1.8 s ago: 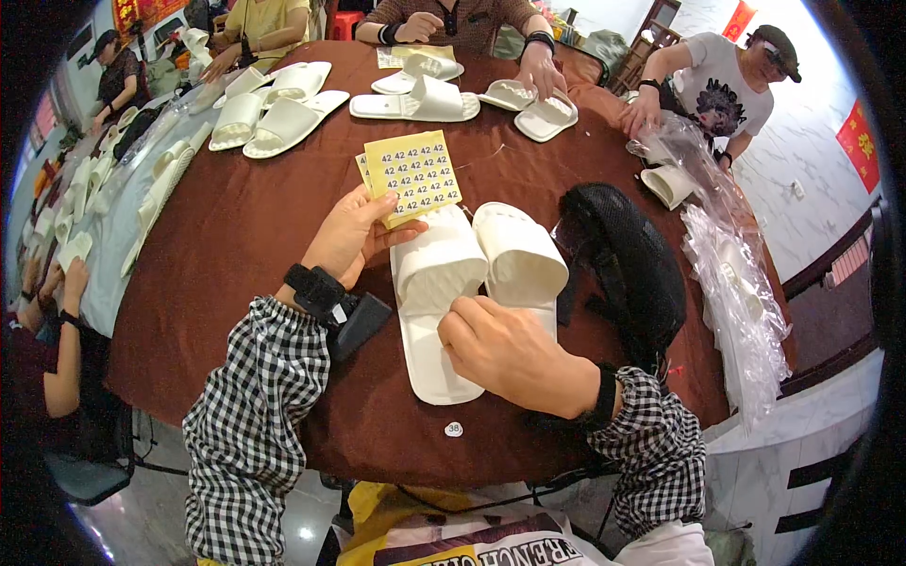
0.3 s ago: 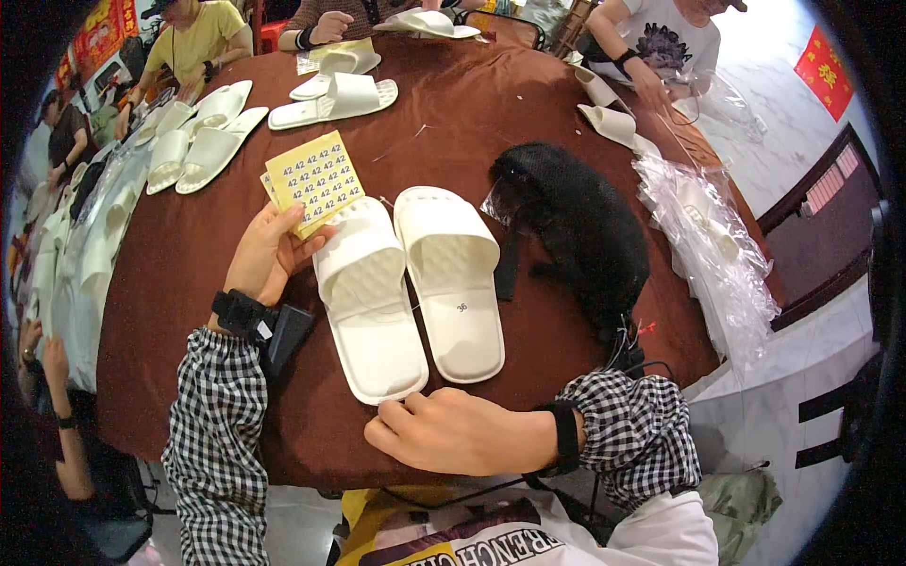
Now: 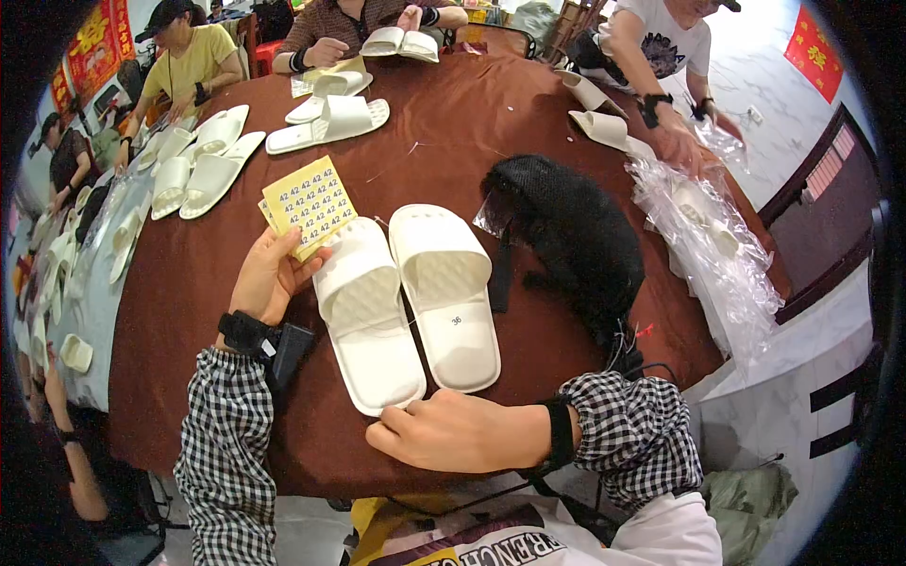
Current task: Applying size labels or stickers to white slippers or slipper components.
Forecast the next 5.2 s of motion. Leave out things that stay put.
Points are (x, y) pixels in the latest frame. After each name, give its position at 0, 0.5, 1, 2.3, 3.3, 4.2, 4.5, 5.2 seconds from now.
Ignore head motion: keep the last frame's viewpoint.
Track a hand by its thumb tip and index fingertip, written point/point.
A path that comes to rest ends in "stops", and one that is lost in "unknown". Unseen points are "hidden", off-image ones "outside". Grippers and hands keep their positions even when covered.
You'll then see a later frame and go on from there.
yellow size sticker sheets: (309, 205) (309, 204) (314, 193) (313, 211) (388, 245) (410, 276) (406, 267) (372, 240)
left hand: (295, 227)/(309, 218) (294, 224)/(307, 217) (297, 219)/(310, 209) (304, 248)/(316, 231) (361, 272)/(378, 255) (386, 301)/(406, 279) (375, 281)/(403, 269) (346, 261)/(365, 241)
right hand: (406, 443)/(401, 431) (410, 449)/(402, 436) (411, 444)/(408, 430) (416, 439)/(402, 424) (451, 231)/(454, 201) (446, 250)/(455, 227) (443, 252)/(451, 216) (431, 286)/(417, 248)

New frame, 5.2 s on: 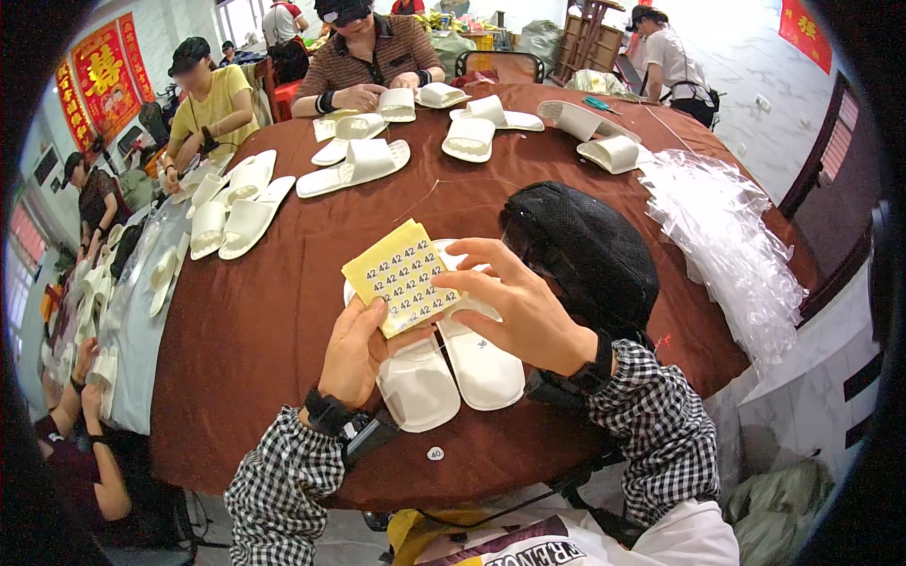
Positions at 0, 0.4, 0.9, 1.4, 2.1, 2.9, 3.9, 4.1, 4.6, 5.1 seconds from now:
yellow size sticker sheets: (403, 277) (401, 286) (407, 289) (423, 300) (417, 306) (407, 295) (409, 293) (408, 290) (440, 334) (442, 335)
left hand: (380, 298)/(397, 278) (389, 305)/(387, 267) (385, 304)/(407, 271) (395, 304)/(420, 292) (427, 335)/(421, 298) (404, 320)/(410, 289) (417, 329)/(412, 290) (413, 323)/(409, 288) (431, 341)/(447, 343) (438, 352)/(440, 348)
right hand: (461, 317)/(445, 282) (462, 312)/(455, 293) (456, 329)/(445, 303) (467, 300)/(463, 290) (464, 314)/(461, 308) (461, 318)/(463, 306) (465, 310)/(466, 299) (466, 303)/(467, 292) (458, 338)/(456, 328) (452, 354)/(448, 345)

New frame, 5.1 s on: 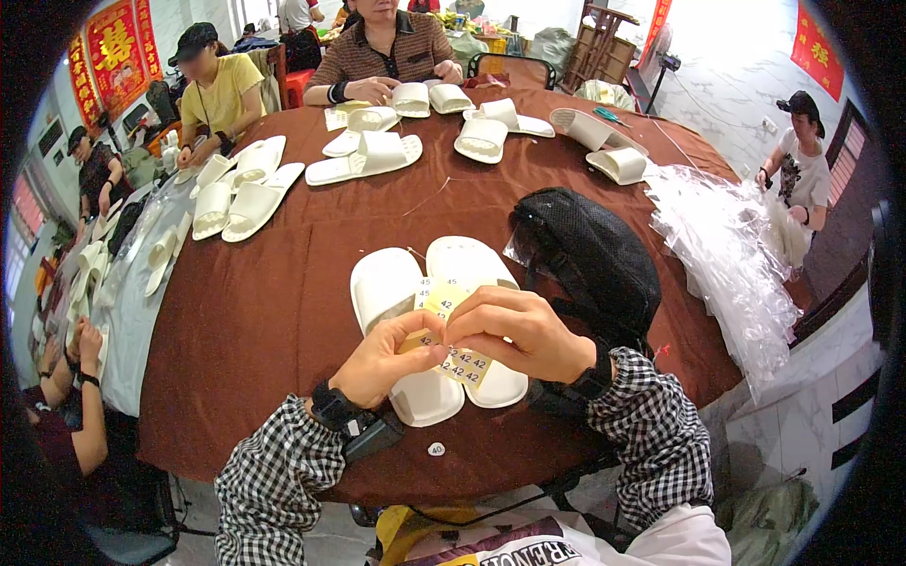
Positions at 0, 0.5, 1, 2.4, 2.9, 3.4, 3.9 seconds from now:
yellow size sticker sheets: (450, 331) (447, 333) (435, 313) (367, 265) stops
round size 42 sticker: hidden hidden (445, 330) (417, 360) (414, 358) (413, 359) hidden
left hand: (445, 348)/(447, 344) (445, 351)/(441, 346) (442, 341)/(437, 335) (369, 284)/(379, 267) unknown
right hand: (461, 350)/(457, 341) (459, 345)/(457, 334) (457, 341)/(464, 327) (431, 357)/(434, 346) (429, 352)/(432, 344) (427, 352)/(429, 341) (425, 357)/(418, 345)

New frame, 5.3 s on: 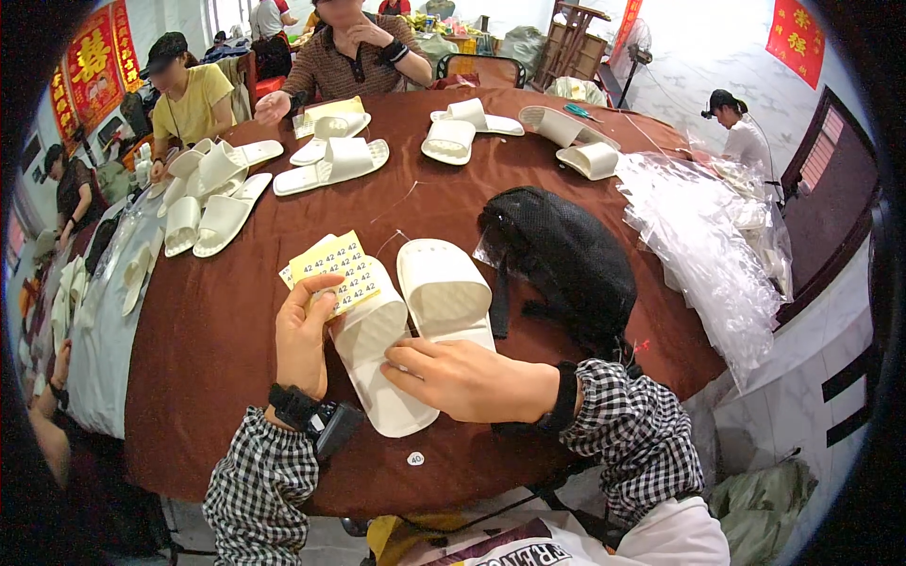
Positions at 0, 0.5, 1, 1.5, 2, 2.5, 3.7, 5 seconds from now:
yellow size sticker sheets: (334, 273) (334, 274) (335, 275) (331, 276) (338, 269) (323, 273) (212, 310) (119, 305)
white slipper: (377, 347) (377, 347) (377, 347) (377, 347) (383, 353) (348, 391) (165, 309) (129, 303)
white slipper: (447, 308) (447, 308) (447, 308) (447, 308) (450, 323) (395, 331) (214, 282) (141, 279)
left hand: (331, 294)/(338, 279) (332, 294)/(341, 280) (333, 297)/(340, 282) (332, 295)/(342, 281) (334, 300)/(346, 279) (353, 354)/(348, 287) (204, 362)/(206, 313) (140, 327)/(129, 328)
right hand: (424, 391)/(404, 371) (437, 390)/(401, 370) (438, 384)/(401, 370) (460, 307)/(443, 297) (469, 294)/(466, 260) (428, 329)/(426, 276) (602, 178)/(598, 167) (593, 183)/(592, 177)

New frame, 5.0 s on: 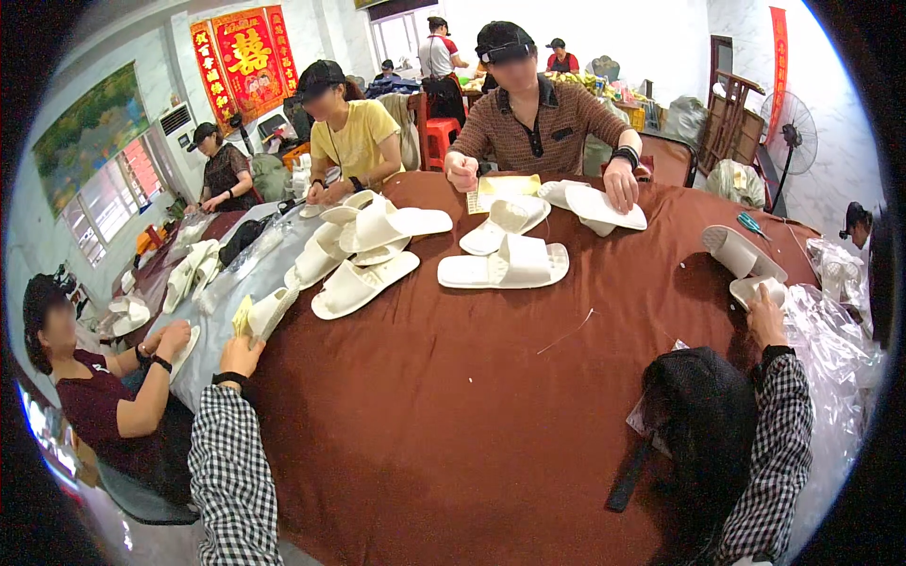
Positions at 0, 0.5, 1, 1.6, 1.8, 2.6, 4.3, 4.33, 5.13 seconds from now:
yellow size sticker sheets: (243, 317) (372, 277) (334, 256) (423, 326) (397, 335) (428, 360) (463, 389) (457, 394) (395, 299)
white slipper: (255, 323) (252, 349) stops
white slipper: (757, 291) (760, 269) (781, 237) (735, 290) (590, 419) (579, 433) (603, 383) (593, 388) (530, 414)
white slipper: (742, 253) (742, 253) (708, 258) (566, 391) (435, 450) (486, 441) (490, 448) (486, 455) (499, 466)
left hand: (261, 345)/(249, 340) (384, 332)/(378, 287) (358, 286)/(342, 266) (448, 381)/(452, 333) (427, 367)/(433, 328) (430, 438)/(460, 376) (468, 474)/(487, 400) (462, 481)/(479, 406) (421, 350)/(421, 293)
right hand: (750, 315)/(749, 307) (775, 270)/(774, 263) (818, 234)/(815, 228) (804, 298)/(785, 276) (677, 438)/(674, 419) (613, 457)/(613, 424) (667, 398)/(681, 355) (659, 399)/(672, 357) (532, 536)/(510, 515)

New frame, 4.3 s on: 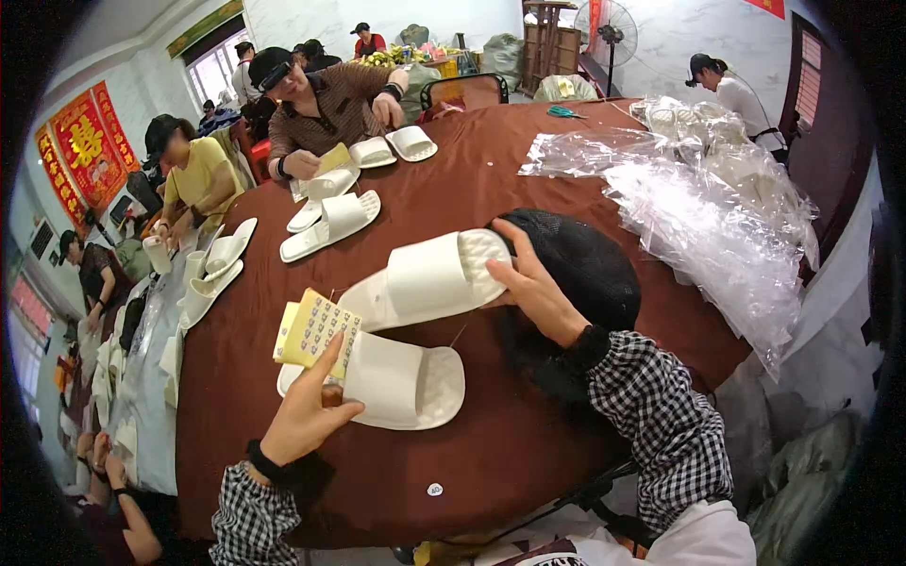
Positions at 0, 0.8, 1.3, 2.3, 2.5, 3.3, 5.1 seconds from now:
yellow size sticker sheets: (317, 333) (242, 277) (298, 313) (320, 292) (316, 301) (318, 314) (323, 311)
white slipper: (426, 280) (375, 319) (353, 324) (382, 366) (387, 374) (394, 382) (390, 383)
white slipper: (375, 382) (384, 382) (399, 371) (463, 339) (462, 342) (469, 351) (460, 333)
left hand: (360, 409)/(342, 338) (274, 308)/(261, 266) (330, 369)/(312, 315) (361, 341)/(339, 291) (364, 359)/(337, 303) (368, 369)/(341, 311) (368, 370)/(343, 310)
right hand: (491, 264)/(494, 230) (445, 431)/(409, 416) (469, 343)/(413, 328) (483, 307)/(466, 273) (483, 308)/(457, 279) (489, 317)/(452, 289) (411, 400)/(410, 393)

